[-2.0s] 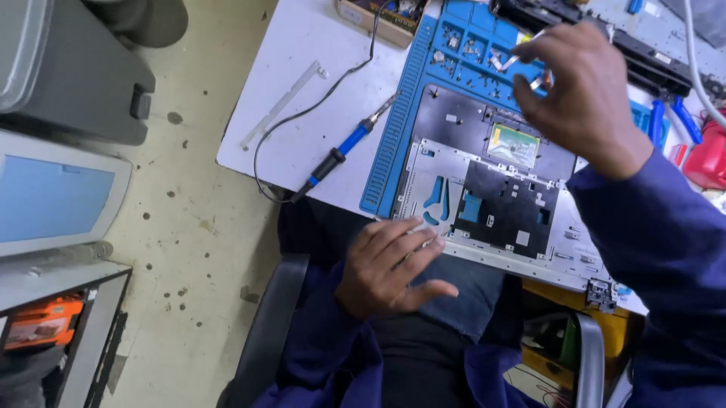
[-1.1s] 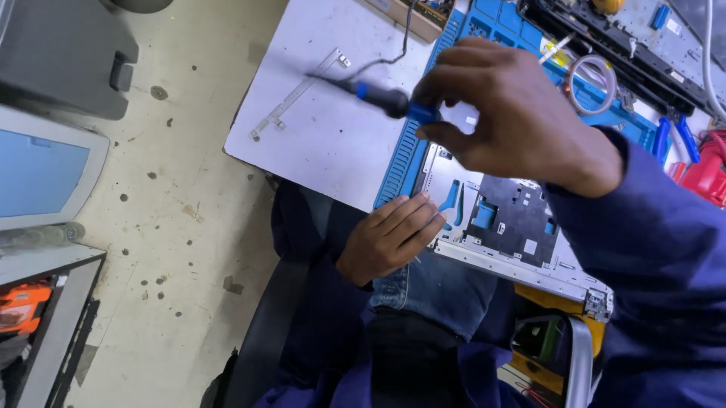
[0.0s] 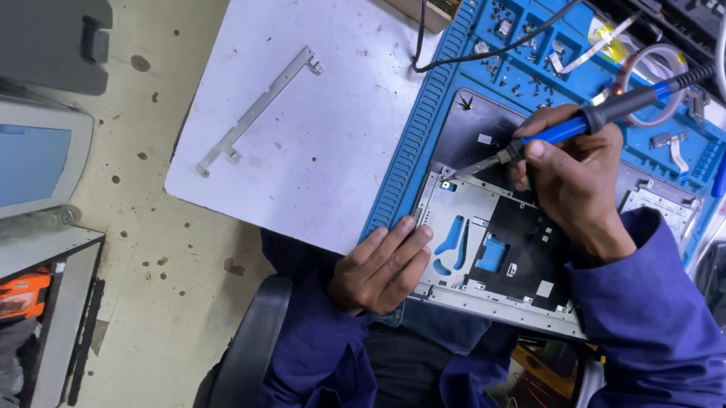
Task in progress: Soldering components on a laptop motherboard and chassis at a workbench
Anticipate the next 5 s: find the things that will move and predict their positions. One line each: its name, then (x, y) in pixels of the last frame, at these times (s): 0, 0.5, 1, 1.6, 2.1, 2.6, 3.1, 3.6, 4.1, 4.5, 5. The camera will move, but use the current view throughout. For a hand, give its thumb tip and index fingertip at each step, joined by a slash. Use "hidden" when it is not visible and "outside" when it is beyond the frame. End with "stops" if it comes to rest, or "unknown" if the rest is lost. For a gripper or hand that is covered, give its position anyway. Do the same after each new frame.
blue and black soldering iron: (565, 130) (553, 121) (554, 117) (551, 119) (551, 120) (551, 118) (554, 115) (558, 116) (581, 136) outside outside
right hand: (528, 145)/(524, 138) (527, 143)/(524, 136) (528, 139)/(527, 133) (526, 142)/(527, 135) (525, 143)/(527, 136) (526, 143)/(527, 136) (528, 137)/(530, 132) (541, 147)/(533, 131) (569, 152)/(565, 134) outside (709, 142)/(710, 138)

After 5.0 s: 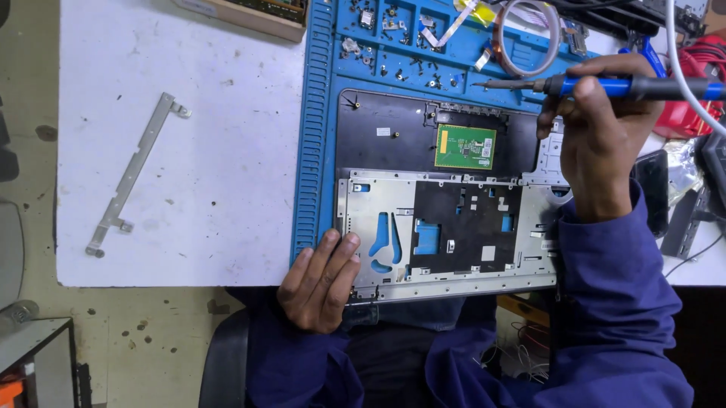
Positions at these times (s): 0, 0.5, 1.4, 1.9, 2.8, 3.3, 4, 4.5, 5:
blue and black soldering iron: (607, 87) (680, 109) (593, 113) (585, 116) (616, 82) (568, 81) (562, 77) (599, 80) (649, 88)
right hand: (580, 80)/(583, 74) (660, 99)/(667, 90) (565, 114)/(567, 96) (561, 115)/(565, 97) (590, 76)/(602, 62) (548, 74)/(556, 60) (542, 72)/(549, 60) (586, 74)/(591, 63) (639, 77)/(634, 72)

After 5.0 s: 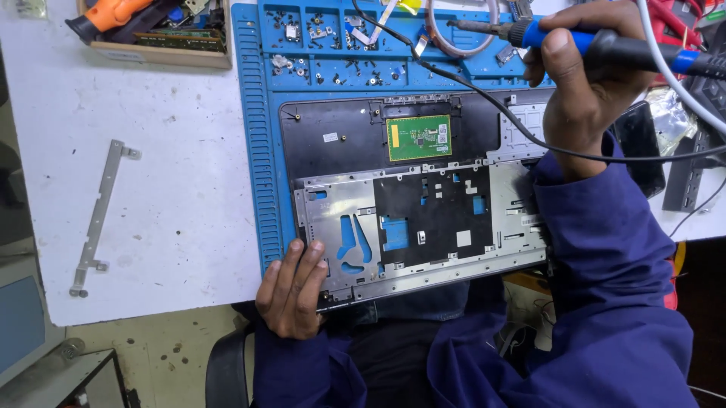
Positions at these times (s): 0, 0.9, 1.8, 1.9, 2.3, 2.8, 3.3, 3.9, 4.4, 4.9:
blue and black soldering iron: (573, 42) (584, 49) (640, 247) (639, 245) (639, 257) outside (710, 166) (697, 192) (666, 211) (682, 215)
left hand: (320, 266)/(324, 268) (352, 327)/(326, 271) (332, 284)/(302, 255) (329, 279)/(301, 255) (363, 307)/(328, 275) (357, 315)/(322, 277) (357, 311)/(322, 277) (359, 328)/(320, 279) (352, 307)/(319, 279) (353, 319)/(318, 276)
right hand: (558, 33)/(558, 29) (564, 32)/(564, 47) (611, 248)/(611, 258) (608, 250)/(602, 257) (637, 244)/(618, 249) (716, 171)/(718, 181) (702, 143)/(699, 150) (681, 174)/(681, 177) (642, 201)/(645, 202) (649, 207)/(657, 207)

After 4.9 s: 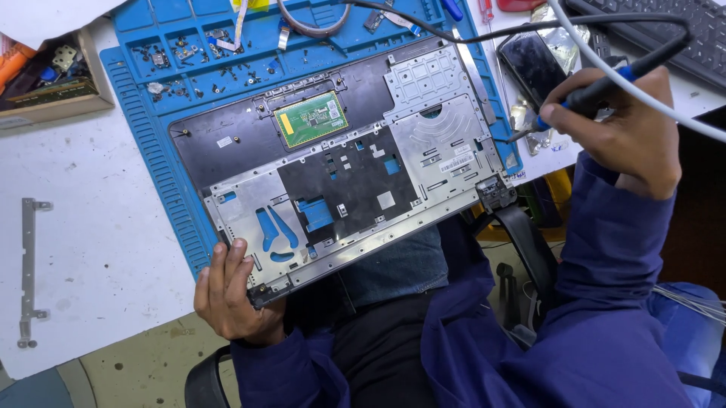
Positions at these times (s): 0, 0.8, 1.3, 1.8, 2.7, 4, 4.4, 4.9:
blue and black soldering iron: (571, 105) (432, 131) (282, 143) (277, 147) (281, 150) (235, 357) (246, 349) (248, 348)
left hand: (286, 292)/(250, 263) (248, 265)/(251, 262) (237, 251)/(243, 258) (239, 248)/(242, 254) (236, 251)/(244, 257) (219, 369)/(262, 340) (231, 362)/(270, 331) (238, 366)/(276, 331)
right hand: (539, 109)/(548, 106) (417, 146)/(408, 129) (272, 148)/(272, 147) (262, 151)/(270, 150) (265, 157)/(272, 151) (504, 211)/(493, 196) (589, 114)/(579, 98) (585, 111)/(577, 104)

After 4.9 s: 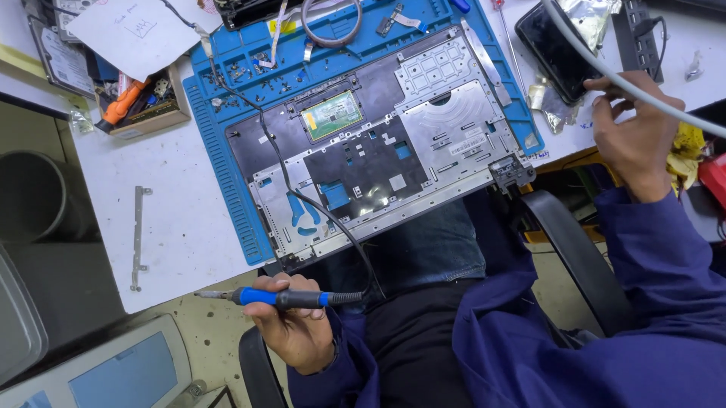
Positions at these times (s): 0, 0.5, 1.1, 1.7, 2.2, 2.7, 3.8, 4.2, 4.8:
blue and black soldering iron: (262, 297) (262, 298) (296, 279) (325, 269) (315, 145) (290, 141) (324, 144) stops
left hand: (254, 309)/(285, 287) (253, 310)/(285, 287) (286, 287)/(319, 267) (339, 265)/(358, 254) (331, 274)/(297, 240) (284, 229)/(270, 223) (276, 230)/(265, 226) stops
right hand: (601, 91)/(591, 84) (598, 96)/(591, 86) (464, 278)/(433, 245) (346, 298)/(298, 277) (319, 167)/(306, 140) (288, 148)/(290, 141) (322, 156)/(319, 146) stops

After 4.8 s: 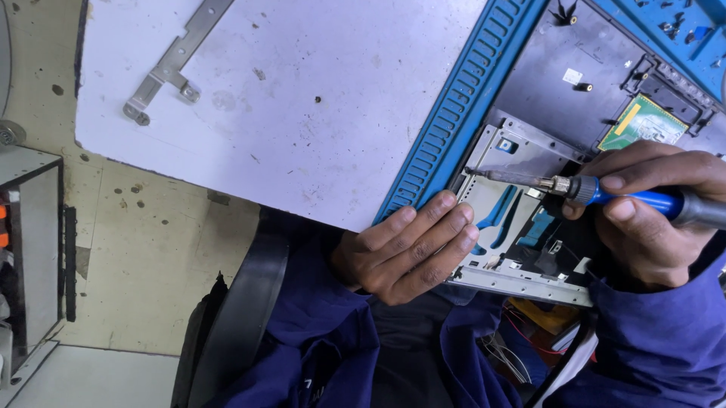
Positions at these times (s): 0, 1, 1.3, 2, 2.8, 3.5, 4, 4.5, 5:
right hand: (609, 201)/(615, 185) (611, 201)/(614, 185) (613, 203)/(616, 185) (613, 203)/(616, 188) (604, 215)/(611, 196) (609, 212)/(617, 193) (610, 212)/(646, 189) (608, 209)/(641, 192) (605, 209)/(635, 190)

